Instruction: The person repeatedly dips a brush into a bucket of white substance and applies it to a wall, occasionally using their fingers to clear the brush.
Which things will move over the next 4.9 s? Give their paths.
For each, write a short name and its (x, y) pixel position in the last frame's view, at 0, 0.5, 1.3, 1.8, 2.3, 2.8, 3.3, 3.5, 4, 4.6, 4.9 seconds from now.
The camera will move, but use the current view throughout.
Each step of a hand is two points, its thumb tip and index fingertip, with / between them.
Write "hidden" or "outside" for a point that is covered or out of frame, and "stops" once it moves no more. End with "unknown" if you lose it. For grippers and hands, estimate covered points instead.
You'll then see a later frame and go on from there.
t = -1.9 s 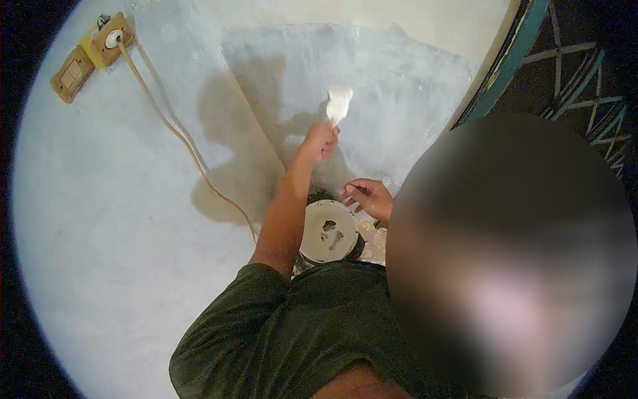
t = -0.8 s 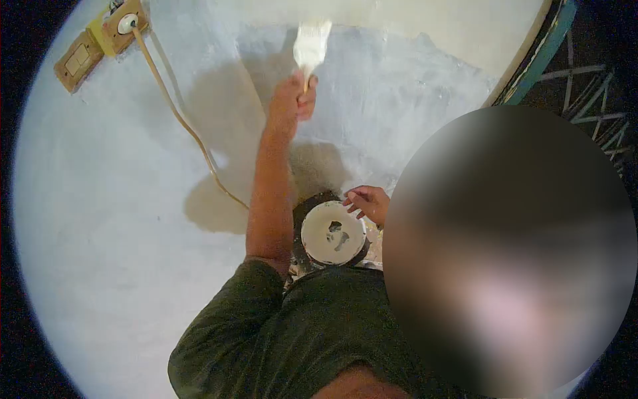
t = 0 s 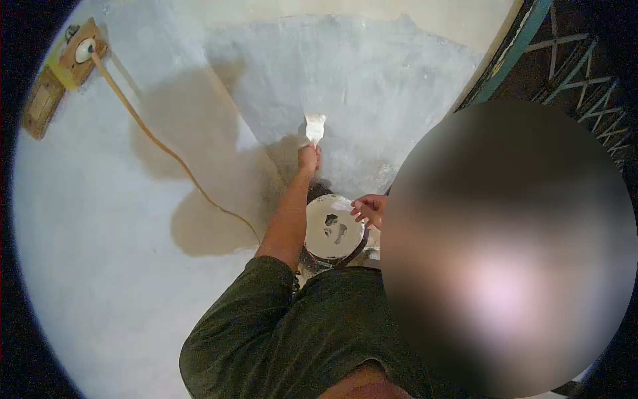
paint-covered brush with orange-tipped handle: (314, 137) (321, 151) (330, 184) (316, 226) (331, 234) (334, 223) (327, 225) (327, 227) (325, 221) (336, 191) (350, 186)
left hand: (315, 145)/(318, 153) (324, 155)/(324, 156) (332, 185)/(340, 192) (318, 227)/(322, 230) (340, 251)/(336, 242) (299, 220)/(295, 214) (291, 224)/(291, 222) (291, 225)/(291, 224) (312, 241)/(311, 248) (348, 201)/(343, 207) (357, 198)/(359, 206)
right hand: (357, 204)/(356, 208) (351, 212)/(349, 214) (365, 211)/(363, 214) (350, 228)/(350, 234) (333, 239)/(333, 245) (336, 233)/(338, 231) (325, 231)/(328, 230) (326, 230)/(328, 229) (326, 222)/(326, 224) (348, 216)/(341, 207) (368, 212)/(361, 197)

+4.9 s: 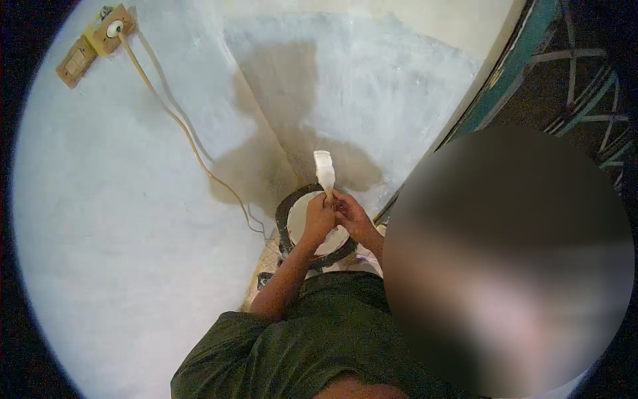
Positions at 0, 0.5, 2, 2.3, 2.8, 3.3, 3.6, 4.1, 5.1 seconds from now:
paint-covered brush with orange-tipped handle: (327, 183) (324, 135) (323, 157) (330, 75) (340, 152) outside (359, 133) (349, 37) (375, 71)
left hand: (333, 196)/(334, 205) (329, 146)/(339, 151) (282, 164)/(288, 170) (261, 153)/(272, 157) (264, 169)/(275, 176) (271, 172)/(282, 180) (270, 176)/(282, 183) (273, 179)/(284, 188) (294, 174)/(306, 186)
right hand: (337, 212)/(334, 195) (371, 208)/(366, 196) (315, 164)/(316, 166) (326, 89)/(325, 86) (337, 157)/(336, 161) (322, 21)/(313, 32) (344, 148)/(345, 149) (351, 50)/(345, 64) (367, 82)/(365, 98)

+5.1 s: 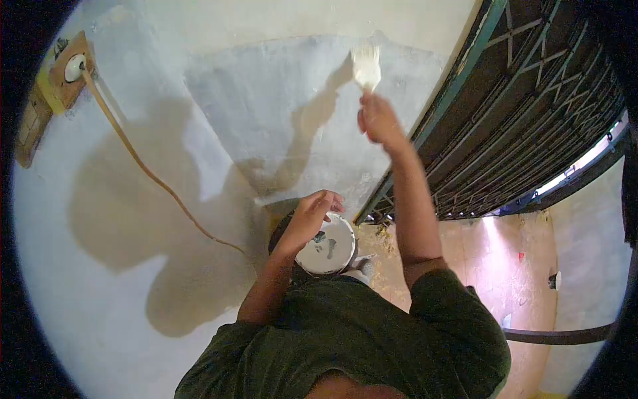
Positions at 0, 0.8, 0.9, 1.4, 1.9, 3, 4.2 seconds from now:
paint-covered brush with orange-tipped handle: (368, 83) (403, 41) (386, 84) (382, 97) (349, 154) (321, 136) (311, 69)
left hand: (330, 195)/(340, 203) (348, 185)/(356, 194) (347, 185)/(355, 194) (358, 183)/(365, 191) (343, 187)/(352, 195) (296, 195)/(308, 201) (293, 194)/(303, 197)
right hand: (366, 94)/(361, 109) (405, 54)/(394, 74) (384, 97)/(378, 114) (381, 99)/(384, 111) (348, 162)/(347, 171) (315, 147)/(321, 153) (311, 82)/(308, 97)

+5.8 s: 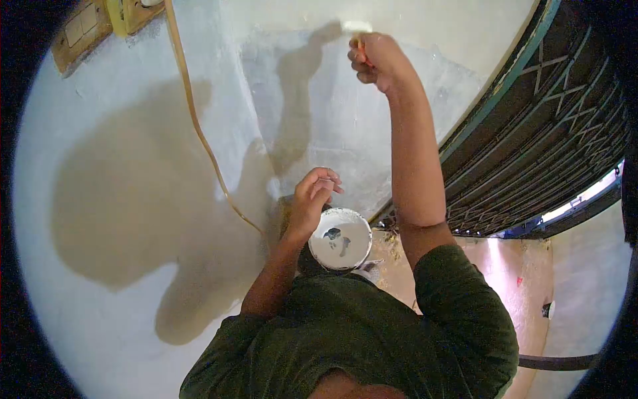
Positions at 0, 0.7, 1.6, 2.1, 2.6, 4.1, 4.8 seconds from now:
paint-covered brush with orange-tipped handle: (358, 38) (361, 111) (348, 103) (332, 112) (346, 64) (330, 166) (319, 122)
left hand: (331, 184)/(335, 179) (331, 188)/(335, 182) (338, 186)/(343, 184) (317, 188)/(323, 184) (320, 191)/(326, 187) (328, 173)/(335, 177) (321, 131)/(327, 138)
right hand: (358, 46)/(357, 51) (358, 125)/(361, 127) (339, 118)/(344, 119) (324, 125)/(327, 128) (339, 63)/(348, 65) (364, 187)/(349, 194) (368, 190)/(354, 204)

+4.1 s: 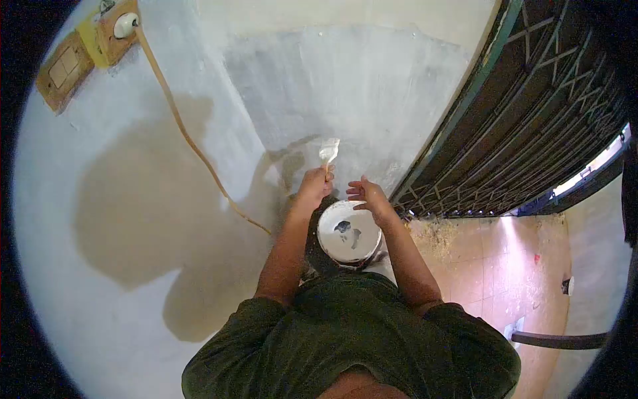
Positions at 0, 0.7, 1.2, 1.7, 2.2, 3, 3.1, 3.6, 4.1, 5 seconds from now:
paint-covered brush with orange-tipped handle: (327, 160) (309, 117) (329, 165) (311, 97) (297, 95) (284, 52) (283, 52) (318, 167) (301, 81) (298, 89)
left hand: (325, 166)/(333, 169) (312, 126)/(319, 132) (330, 168)/(331, 170) (308, 106)/(315, 112) (301, 108)/(306, 109) (283, 65)/(286, 71) (286, 72)/(289, 79) (319, 168)/(319, 172) (300, 88)/(299, 93) (296, 99)/(297, 100)
right hand: (363, 176)/(349, 185) (367, 179)/(355, 194) (367, 179)/(360, 195) (367, 176)/(361, 191) (355, 183)/(350, 197) (341, 196)/(337, 207) (339, 196)/(335, 206) (346, 205)/(342, 216) (346, 201)/(342, 210) (342, 164)/(336, 174)

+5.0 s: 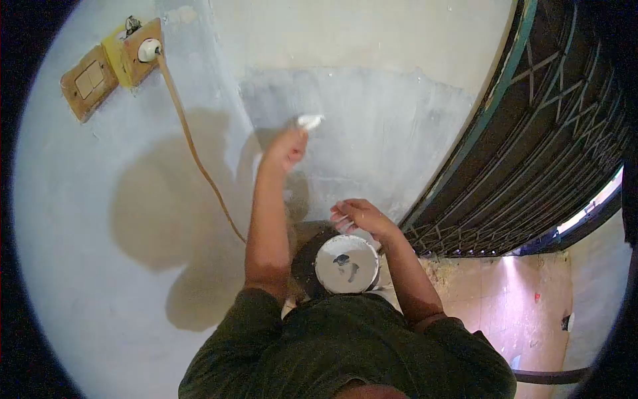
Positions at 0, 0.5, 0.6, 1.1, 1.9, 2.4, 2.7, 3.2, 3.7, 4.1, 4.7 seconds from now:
paint-covered brush with orange-tipped handle: (305, 127) (292, 109) (297, 129) (304, 161) (313, 193) (345, 248) (348, 267) (350, 268) (349, 264) (339, 266) (337, 267)
left hand: (302, 136)/(303, 137) (295, 124)/(297, 128) (299, 141)/(302, 146) (302, 165)/(303, 168) (315, 197)/(316, 205) (347, 264)/(350, 267) (338, 276)/(337, 281) (323, 274)/(326, 279) (314, 267)/(322, 274) (315, 269)/(323, 275) (320, 267)/(328, 273)
right hand: (340, 203)/(335, 212) (345, 187)/(336, 195) (343, 194)/(335, 202) (331, 216)/(325, 222) (341, 246)/(337, 251) (347, 266)/(340, 270) (352, 278)/(353, 278) (348, 278)/(349, 278) (346, 267)/(349, 266) (337, 275)/(336, 273) (338, 278)/(340, 276)

